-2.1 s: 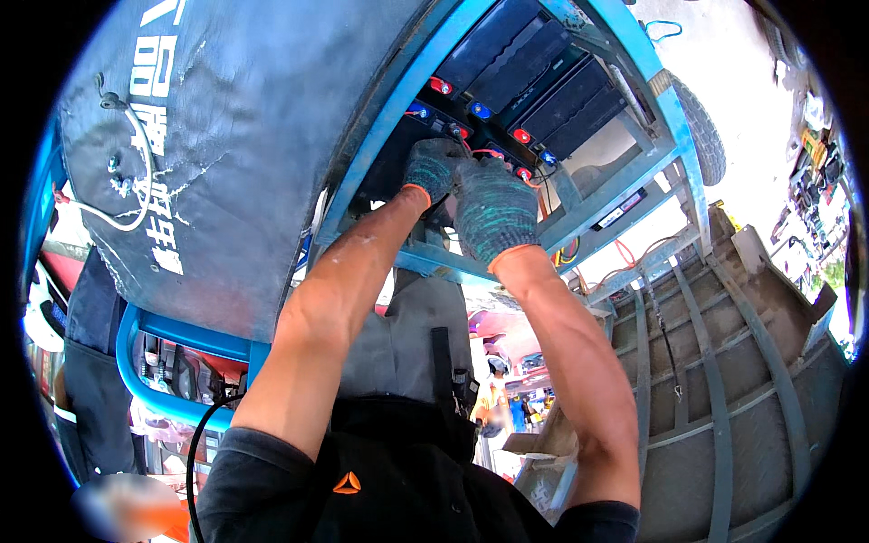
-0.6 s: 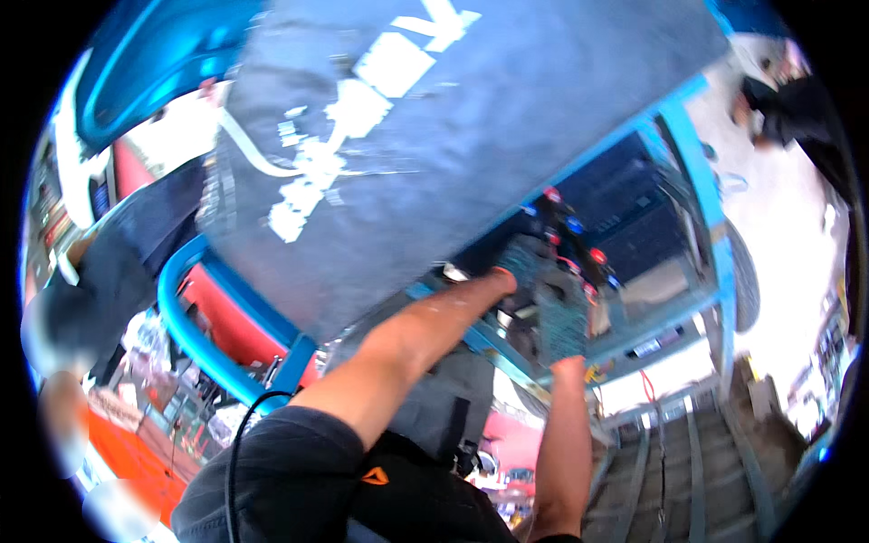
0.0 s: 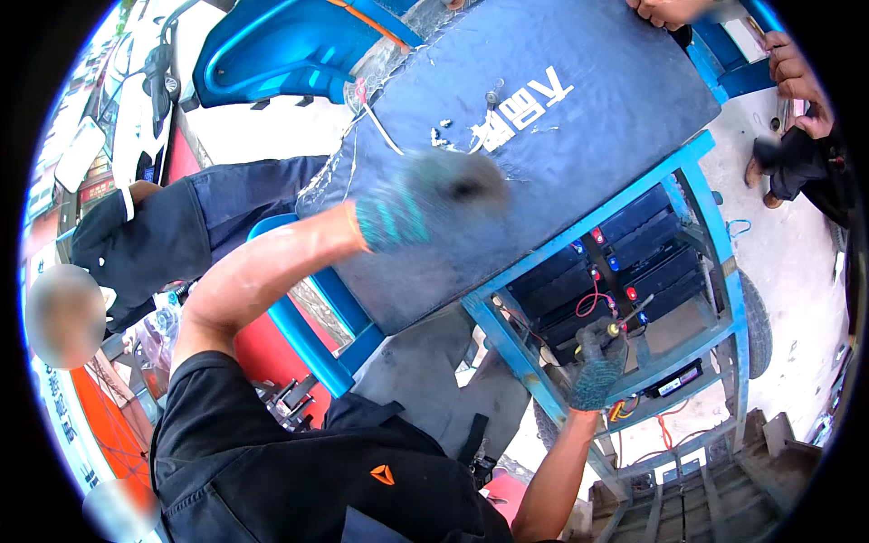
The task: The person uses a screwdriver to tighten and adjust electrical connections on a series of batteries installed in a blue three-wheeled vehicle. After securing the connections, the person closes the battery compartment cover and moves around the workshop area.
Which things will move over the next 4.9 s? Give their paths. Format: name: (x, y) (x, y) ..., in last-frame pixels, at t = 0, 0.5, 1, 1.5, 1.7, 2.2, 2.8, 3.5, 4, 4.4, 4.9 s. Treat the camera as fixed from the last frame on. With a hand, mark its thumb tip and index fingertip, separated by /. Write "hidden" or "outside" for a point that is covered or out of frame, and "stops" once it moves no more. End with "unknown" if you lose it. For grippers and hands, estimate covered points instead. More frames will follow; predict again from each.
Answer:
black and yellow screwdriver: (614, 329) (579, 327) (572, 275) (517, 239) (491, 223) (570, 384) (564, 395) (533, 371) (576, 364) (591, 365) (585, 357)
white battery jumper cable: (387, 140) (387, 140) (387, 140) (404, 179) (445, 150) (583, 363) (560, 371) (521, 362) (574, 324) (551, 323) (510, 307)
small silver terminal screw: (436, 134) (395, 128) (354, 123) (314, 121) (314, 123) (459, 197) (610, 299) hidden hidden (586, 338) (580, 328)
small silver terminal screw: (440, 143) (395, 136) (352, 132) (313, 130) (309, 132) hidden hidden hidden hidden (548, 337) hidden
left hand: (490, 207)/(497, 193) (438, 155)/(434, 131) (353, 130)/(359, 121) (302, 115)/(320, 110) (305, 117)/(325, 111) (420, 214)/(430, 207) (602, 302)/(611, 289) (581, 322)/(579, 317) (565, 329)/(559, 330) (553, 327)/(562, 311) (557, 340)/(572, 320)
right hand: (586, 335)/(601, 322) (552, 335)/(565, 322) (538, 256)/(537, 258) (421, 189)/(423, 179) (486, 192)/(490, 167) (574, 370)/(579, 355) (555, 381)/(554, 363) (524, 359)/(517, 347) (562, 345)/(576, 333) (579, 347)/(587, 338) (577, 336)/(582, 330)

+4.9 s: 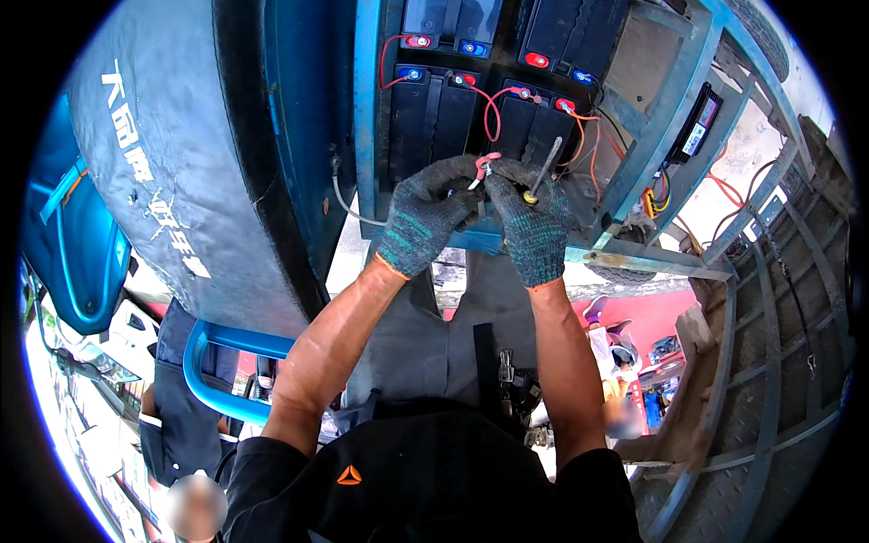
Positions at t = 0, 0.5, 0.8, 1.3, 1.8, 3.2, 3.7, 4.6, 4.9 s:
black and yellow screwdriver: (531, 197) (533, 191) (523, 188) (512, 160) (571, 155) (571, 108) (571, 83) (555, 71) (565, 73)
white battery jumper cable: (377, 223) (383, 215) (385, 203) (364, 169) (378, 116) (416, 53) (417, 50) (424, 42) (431, 45)
small silver terminal screw: (487, 168) hidden hidden hidden hidden (554, 58) (560, 53) hidden hidden
left hand: (477, 202)/(478, 162) (473, 198)/(482, 169) (479, 206)/(483, 182) (462, 172)/(459, 161) (514, 69)/(502, 65) (523, 71)/(523, 65) (523, 68)/(518, 61) (530, 62)/(519, 52) (531, 62)/(523, 54)
right hand: (495, 181)/(498, 166) (500, 177)/(504, 163) (493, 181)/(495, 170) (484, 167)/(477, 145) (552, 178)/(544, 141) (564, 155)/(580, 117) (570, 128)/(581, 85) (574, 124)/(554, 87) (589, 95)/(587, 75)

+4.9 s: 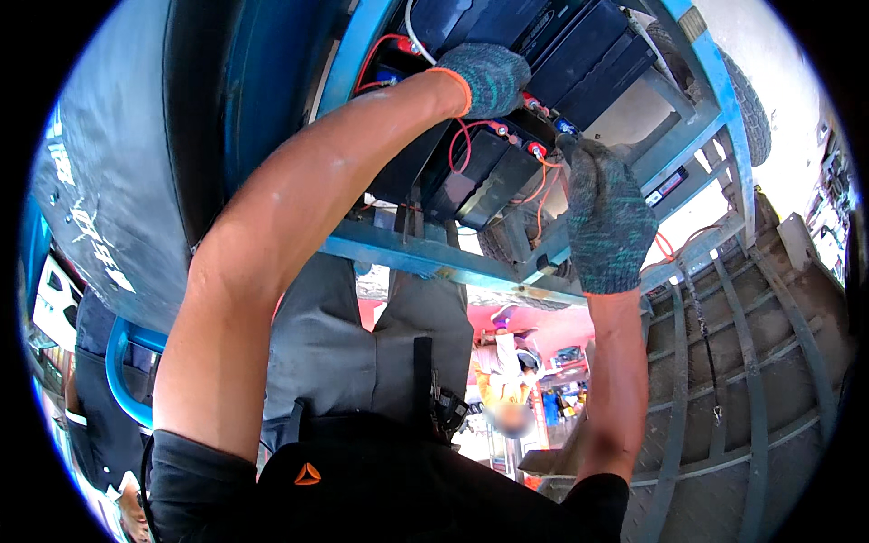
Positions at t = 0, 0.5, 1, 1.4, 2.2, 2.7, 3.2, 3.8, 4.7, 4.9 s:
black and yellow screwdriver: (562, 136) (567, 140) (568, 137) (557, 132) (558, 136) (556, 137) (554, 132) (551, 131) (565, 148) (574, 154)
white battery jumper cable: (421, 50) (426, 51) (420, 51) (421, 52) (433, 62) (429, 68) (423, 73) (424, 71) (411, 62) (422, 42)
left hand: (519, 98)/(513, 86) (521, 99)/(513, 87) (519, 94)/(514, 83) (521, 93)/(515, 83) (526, 96)/(524, 90) (519, 96)/(525, 86) (515, 98)/(525, 86) (516, 102)/(527, 86) (516, 91)/(513, 83) (502, 82)/(508, 78)
right hand: (578, 167)/(584, 145) (577, 167)/(589, 130) (569, 171)/(586, 127) (564, 169)/(573, 130) (570, 172)/(559, 145) (563, 180)/(551, 159) (559, 171)/(562, 156) (557, 177)/(550, 159) (560, 162)/(564, 145) (572, 170)/(575, 149)

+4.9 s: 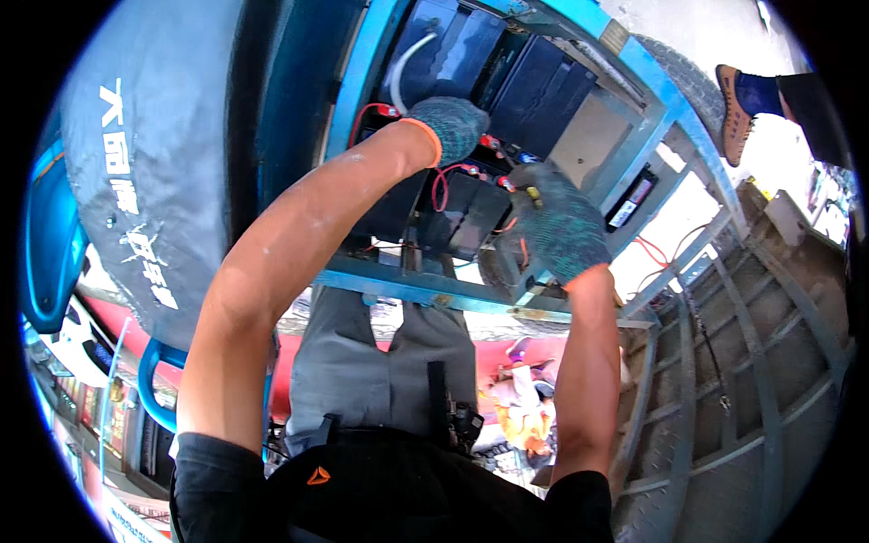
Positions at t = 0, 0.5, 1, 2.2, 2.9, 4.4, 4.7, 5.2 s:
black and yellow screwdriver: (524, 182) (525, 113) (565, 106) (544, 121) (531, 136) (489, 166) (427, 176) (500, 171)
white battery jumper cable: (401, 106) (446, 133) (461, 155) (463, 145) (458, 151) (458, 145) (478, 157) (475, 158)
left hand: (468, 131)/(473, 126) (451, 193)/(453, 183) (517, 237)/(543, 222) (496, 101)/(508, 82) (497, 113)/(502, 86) (482, 112)/(490, 95) (485, 122)/(497, 99) (435, 118)/(434, 109)
right hand: (524, 195)/(525, 178) (487, 116)/(484, 105) (542, 107)/(515, 97) (507, 113)/(512, 107) (498, 130)/(513, 111) (457, 167)/(463, 156) (419, 161)/(417, 149) (468, 164)/(470, 149)

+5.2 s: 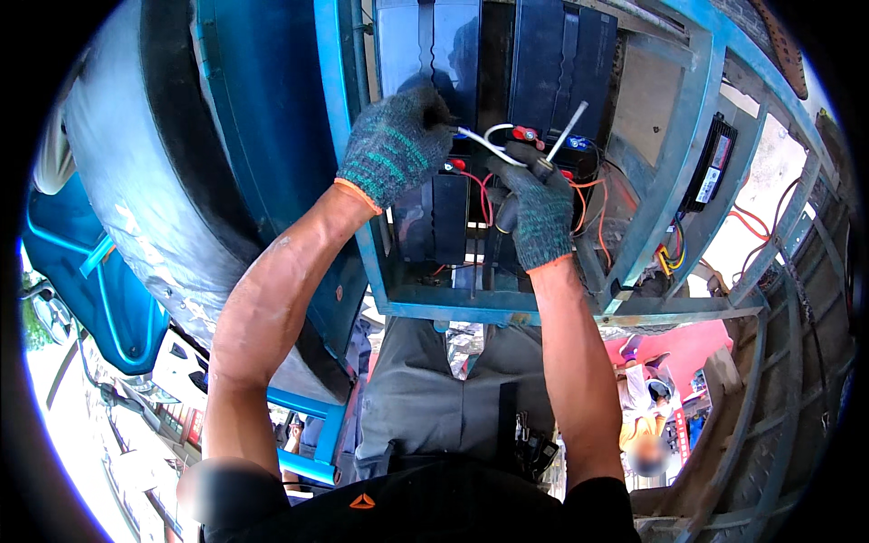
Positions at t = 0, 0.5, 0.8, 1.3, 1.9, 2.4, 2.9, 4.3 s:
black and yellow screwdriver: (545, 166) (506, 144) (499, 144) (512, 219) (499, 208) (472, 182) (464, 176) hidden
white battery jumper cable: (508, 157) (487, 139) (471, 143) (489, 155) (491, 157) (485, 155) (471, 157) (500, 121)
left hand: (443, 126)/(442, 116) (428, 120)/(420, 111) (450, 135)/(445, 124) (462, 138)/(465, 126) (464, 140)/(469, 125) (456, 139)/(461, 127) (440, 140)/(445, 126) (469, 147)/(465, 121)
right hand: (504, 166)/(505, 148) (490, 159)/(496, 139) (477, 161)/(484, 148) (518, 258)/(526, 208) (495, 245)/(505, 203) (482, 237)/(477, 200) (459, 236)/(461, 206) (441, 200)/(432, 166)

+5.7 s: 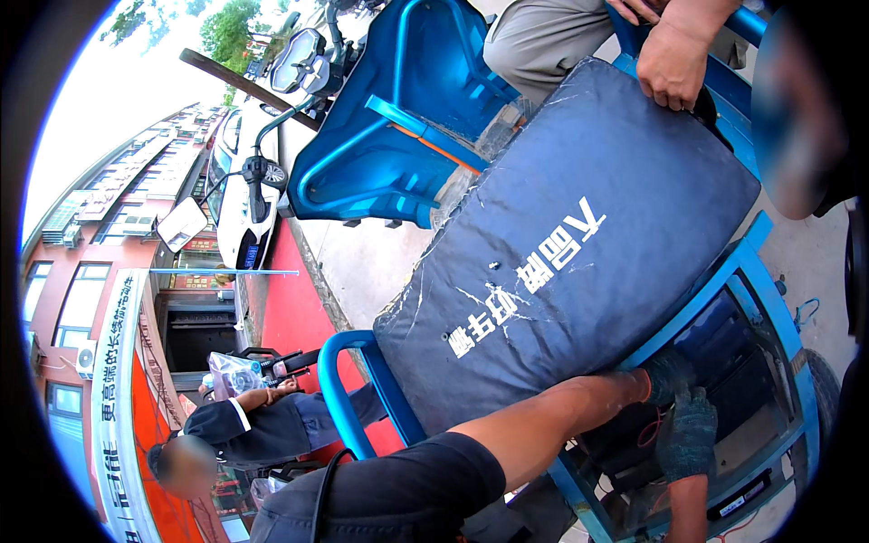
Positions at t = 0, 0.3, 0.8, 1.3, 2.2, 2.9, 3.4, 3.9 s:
black and yellow screwdriver: hidden hidden hidden (674, 400) (668, 403) hidden hidden (675, 419)
right hand: (672, 409)/(684, 384) (673, 397)/(687, 378) (662, 424)/(673, 401) (667, 415)/(681, 409) (666, 423)/(667, 421) (666, 419)/(669, 409) (666, 421)/(670, 405) (665, 419)/(671, 413)

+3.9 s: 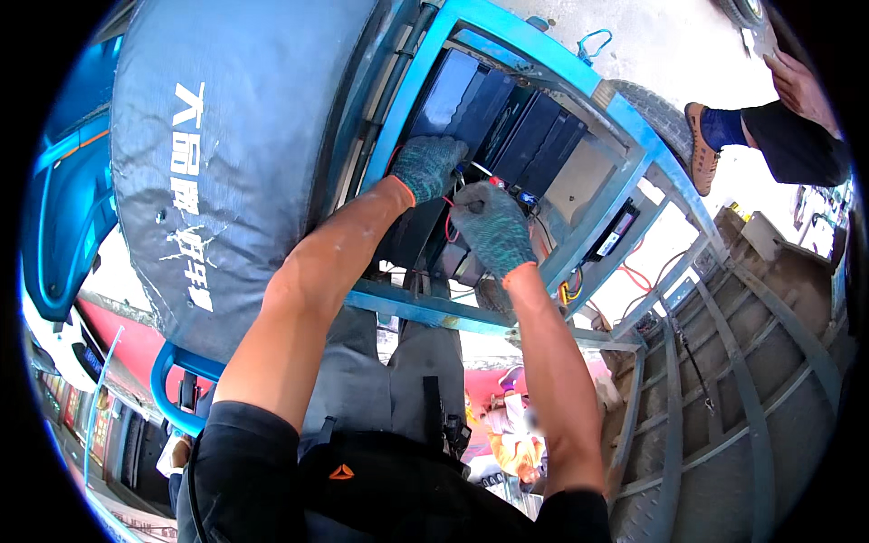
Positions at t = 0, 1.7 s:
black and yellow screwdriver: (472, 204) (429, 309)
white battery jumper cable: (478, 167) (435, 229)
left hand: (455, 173)/(458, 155) (214, 422)/(204, 417)
right hand: (459, 210)/(464, 198) (422, 338)/(431, 304)

